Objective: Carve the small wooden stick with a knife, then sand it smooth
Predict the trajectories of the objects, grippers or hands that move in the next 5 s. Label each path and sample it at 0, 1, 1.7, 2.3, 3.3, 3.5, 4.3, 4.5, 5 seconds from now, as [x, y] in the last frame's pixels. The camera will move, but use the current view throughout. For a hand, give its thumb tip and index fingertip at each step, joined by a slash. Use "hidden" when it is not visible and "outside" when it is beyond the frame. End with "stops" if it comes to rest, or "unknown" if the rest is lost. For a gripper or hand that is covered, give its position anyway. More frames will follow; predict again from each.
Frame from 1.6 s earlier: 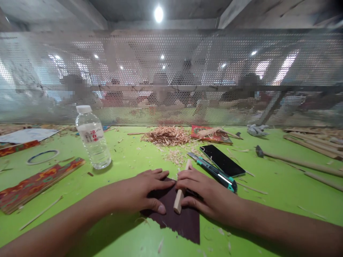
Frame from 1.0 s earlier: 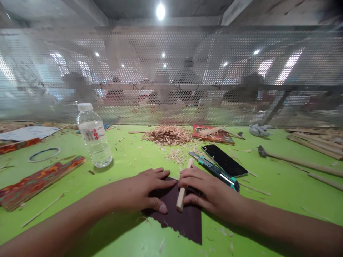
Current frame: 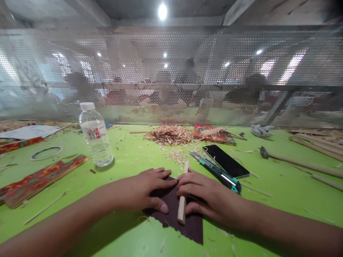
small pale wooden stick: [184, 193] [184, 191] [184, 190] [185, 188] [185, 187] [186, 185] [184, 195] stops
right hand: [183, 213]/[177, 200] [183, 210]/[177, 198] [183, 207]/[175, 197] [183, 208]/[178, 197] [183, 207]/[177, 196] [183, 199]/[176, 189] [186, 216]/[175, 202] stops

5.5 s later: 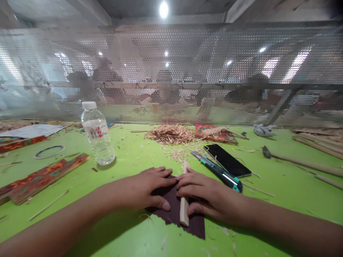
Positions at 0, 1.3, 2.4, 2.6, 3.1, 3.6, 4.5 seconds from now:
right hand: [186, 215]/[177, 200] [186, 213]/[177, 200] [186, 210]/[179, 197] [187, 216]/[178, 202] [185, 208]/[178, 195] stops

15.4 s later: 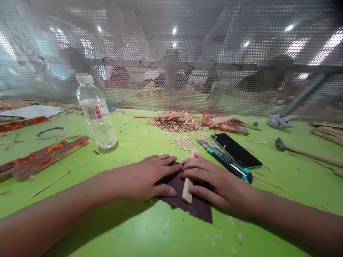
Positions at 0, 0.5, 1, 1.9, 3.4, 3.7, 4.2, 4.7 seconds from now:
small pale wooden stick: [190, 176] [190, 176] [190, 184] [191, 175] [190, 179] [191, 175] stops
right hand: [189, 190]/[181, 181] [189, 189]/[180, 181] [191, 199]/[181, 188] [190, 184]/[184, 178] [190, 192]/[184, 183] [190, 189]/[184, 181] stops

